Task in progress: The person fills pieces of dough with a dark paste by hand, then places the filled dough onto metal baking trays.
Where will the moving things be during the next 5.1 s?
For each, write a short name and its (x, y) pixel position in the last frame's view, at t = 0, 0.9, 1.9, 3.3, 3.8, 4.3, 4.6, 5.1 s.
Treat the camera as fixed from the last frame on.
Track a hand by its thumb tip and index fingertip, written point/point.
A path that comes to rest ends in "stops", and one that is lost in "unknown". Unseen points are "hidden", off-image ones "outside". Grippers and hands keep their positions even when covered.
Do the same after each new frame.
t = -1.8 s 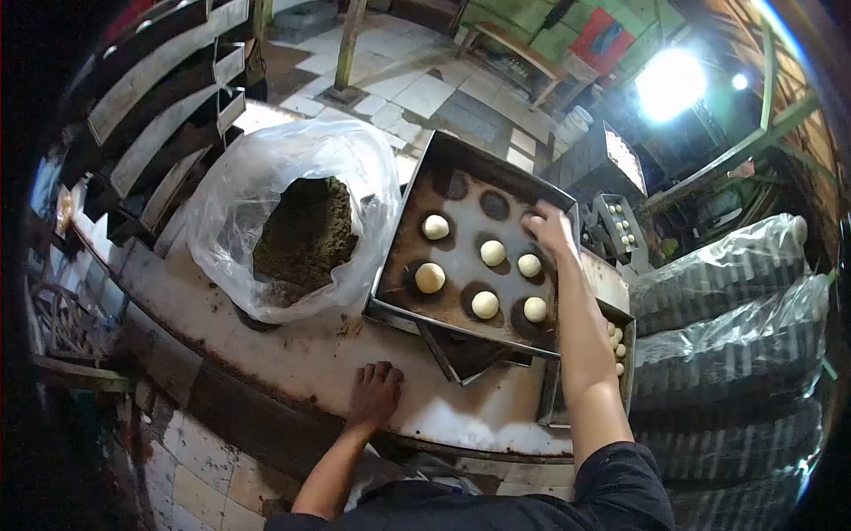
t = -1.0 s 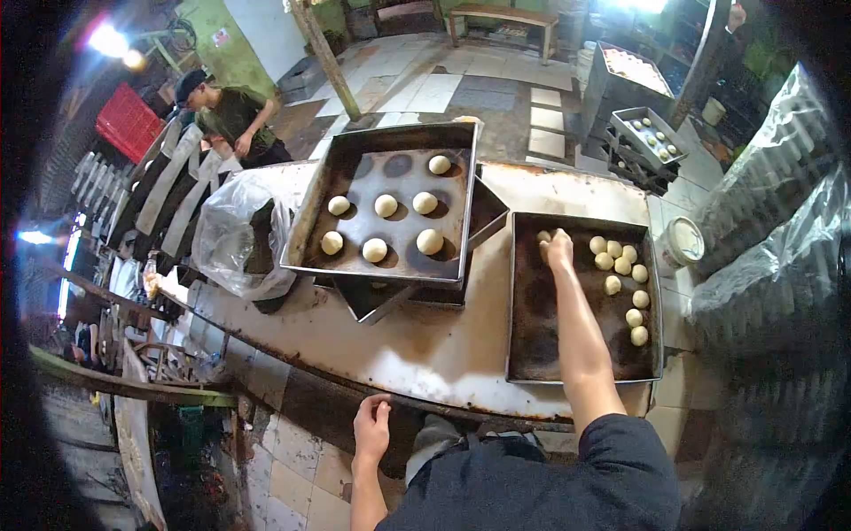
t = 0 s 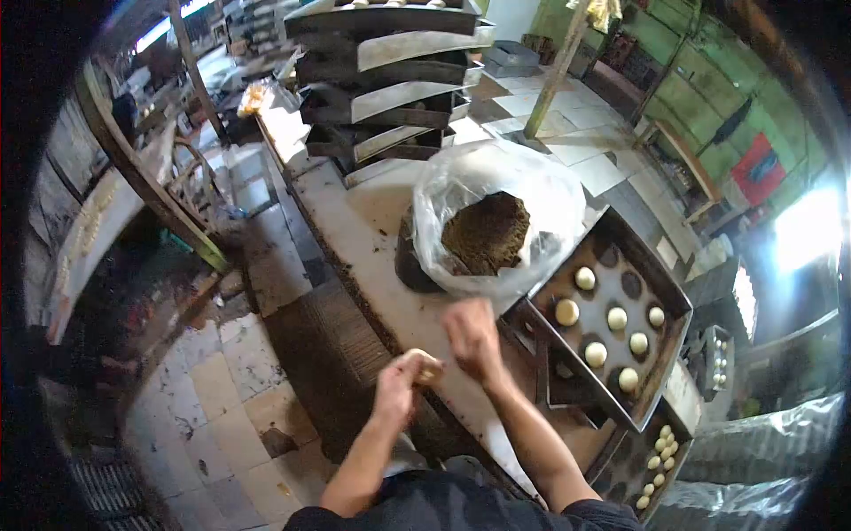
pale dough ball: (423, 364) (425, 323) outside (552, 443) (542, 448) (596, 401) (630, 280) (633, 282)
left hand: (418, 355)/(429, 361) (421, 315)/(428, 314) outside (478, 389)/(483, 374) (479, 374)/(486, 367) (477, 376)/(481, 370) (478, 373)/(482, 364) (480, 433)/(488, 413)
right hand: (457, 313)/(457, 309) (472, 253)/(473, 247) outside (539, 441)/(545, 435) (536, 439)/(547, 442) (609, 389)/(609, 377) (640, 275)/(644, 267) (655, 464)/(657, 460)

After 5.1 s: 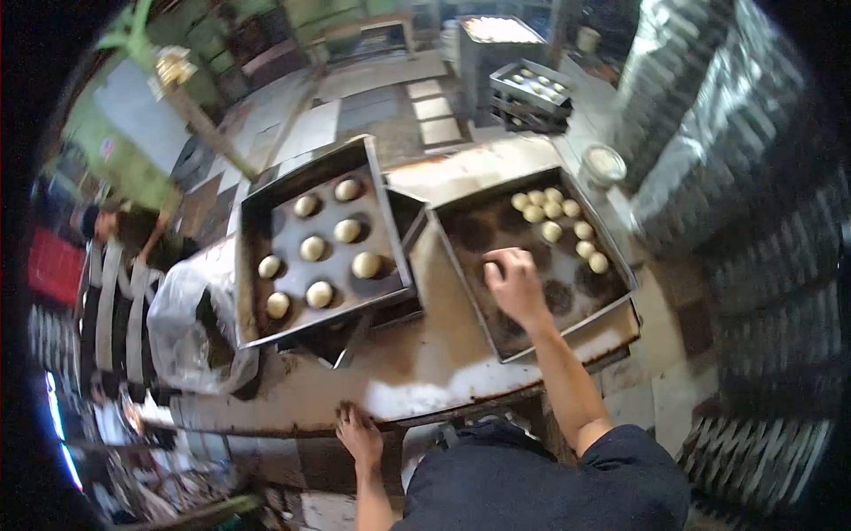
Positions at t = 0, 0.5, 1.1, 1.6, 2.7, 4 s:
pale dough ball: (598, 263) (592, 263) (269, 425) (250, 455) (360, 421) (426, 444)
left hand: (367, 418)/(352, 402) (449, 381)/(447, 369) (260, 430)/(267, 421) (240, 452)/(248, 447) (342, 428)/(361, 414) (413, 454)/(423, 445)
right hand: (492, 266)/(493, 259) (589, 262)/(597, 261) (268, 442)/(255, 431) (213, 342)/(209, 337) (363, 443)/(353, 437) (433, 466)/(429, 454)

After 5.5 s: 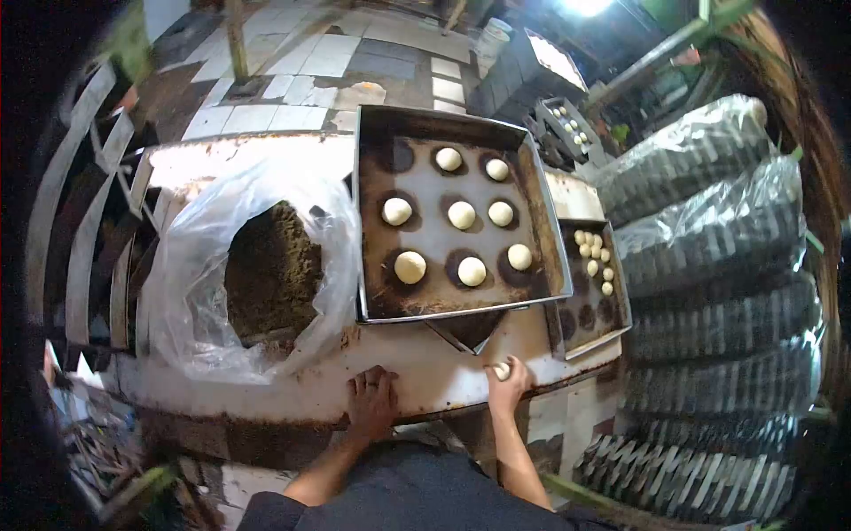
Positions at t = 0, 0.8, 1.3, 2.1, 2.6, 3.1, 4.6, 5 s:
pale dough ball: (501, 370) (398, 161) (398, 161) (398, 161) (398, 161) (398, 161) hidden hidden
square metal baking tray: (586, 285) (586, 285) (586, 285) (586, 285) (586, 285) (586, 285) (474, 221) (496, 238)
left hand: (390, 390)/(389, 377) (389, 394)/(385, 382) (388, 393)/(385, 379) (390, 394)/(386, 383) (387, 384)/(382, 376) (434, 360)/(416, 355) (376, 293)/(322, 263) (400, 318)/(360, 296)
right hand: (496, 369)/(506, 361) (291, 262)/(288, 253) (272, 302)/(270, 293) (433, 233)/(429, 222) (567, 296)/(569, 291) (650, 354)/(644, 351) (544, 323)/(550, 301) (570, 329)/(547, 316)

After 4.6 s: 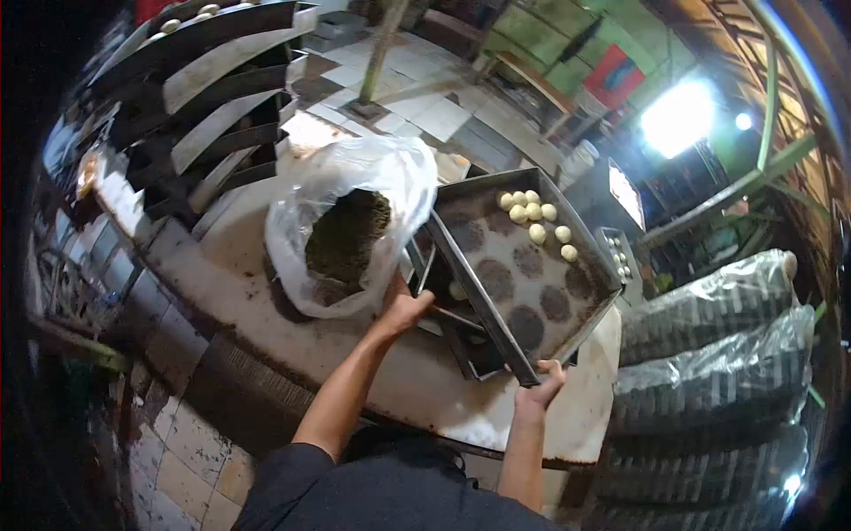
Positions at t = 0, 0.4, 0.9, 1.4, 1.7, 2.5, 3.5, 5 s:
pale dough ball: (569, 252) (569, 252) (569, 252) (572, 244) (591, 268) (234, 363) (294, 361) (608, 527)
square metal baking tray: (524, 265) (536, 276) (565, 287) (523, 267) stops
lump of dark paste: hidden hidden hidden hidden hidden hidden (336, 282) (610, 528)
left hand: (430, 292)/(399, 252) (450, 301)/(432, 271) (572, 358)/(576, 345) (572, 256)/(563, 241) (599, 267)/(589, 260) (240, 361)/(241, 353) (296, 359)/(307, 350) outside/(621, 520)
right hand: (548, 366)/(557, 355) (568, 372)/(552, 363) (543, 432)/(556, 421) (545, 431)/(558, 420) (546, 431)/(558, 421) (340, 285)/(336, 276) (343, 276)/(334, 270) (610, 527)/(614, 520)

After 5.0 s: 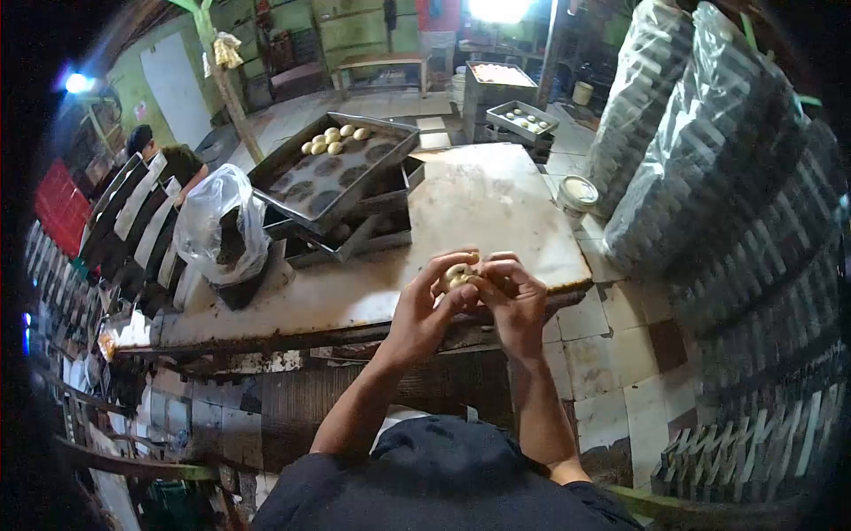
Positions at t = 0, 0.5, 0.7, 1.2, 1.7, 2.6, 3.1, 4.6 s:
pale dough ball: (459, 277) (380, 325) (403, 283) (415, 296) (446, 283) (347, 177) stops
pale dough ball: (335, 149) (335, 149) (335, 149) (335, 149) (336, 148) (266, 357) (226, 303) (344, 304)
left hand: (468, 281)/(469, 258) (359, 304)/(362, 301) (306, 292)/(308, 290) (251, 209)/(260, 195) (335, 153)/(333, 138) (270, 340)/(265, 344) (216, 295)/(226, 296) (327, 302)/(338, 293)
right hand: (473, 278)/(474, 268) (370, 319)/(366, 321) (376, 280)/(381, 270) (402, 277)/(403, 273) (428, 274)/(427, 267) (327, 170)/(327, 167) (214, 278)/(215, 277) (339, 312)/(333, 282)

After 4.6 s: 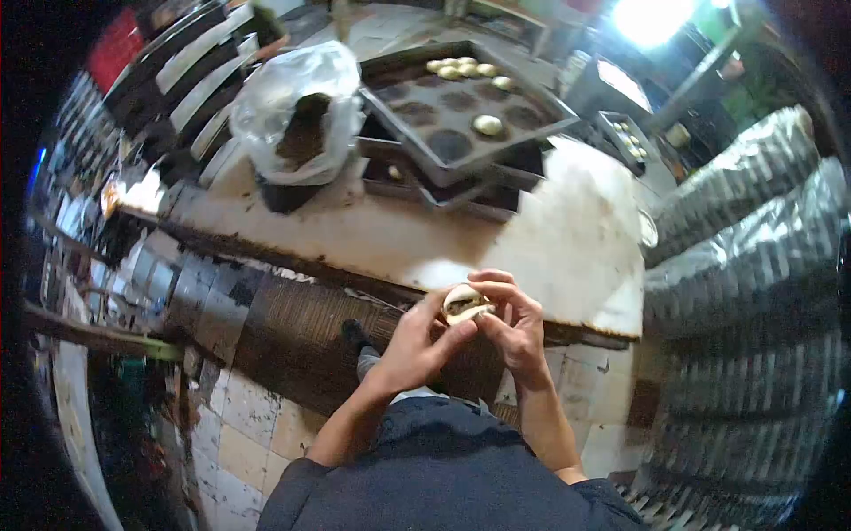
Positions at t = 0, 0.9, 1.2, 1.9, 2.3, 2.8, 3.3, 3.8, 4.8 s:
pale dough ball: (464, 304) (513, 326) (470, 261) (514, 272) (500, 272) (518, 257) (488, 127) stops
pale dough ball: (448, 72) (448, 72) (448, 72) (448, 72) (451, 63) (384, 141) (294, 273) (252, 225) (291, 190)
lump of dark paste: hidden hidden hidden hidden hidden hidden hidden (287, 145) (295, 192)
left hand: (461, 307)/(465, 291) (527, 329)/(519, 332) (453, 284)/(451, 247) (450, 78)/(455, 68) (450, 72)/(453, 67) (375, 133)/(378, 135) (288, 271)/(294, 266) (253, 216)/(263, 227) (278, 188)/(303, 184)
right hand: (469, 324)/(473, 281) (525, 329)/(525, 317) (468, 268)/(473, 258) (499, 259)/(502, 259) (494, 269)/(496, 265) (535, 243)/(526, 243) (447, 109)/(447, 116) (287, 147)/(286, 142) (301, 183)/(295, 171)

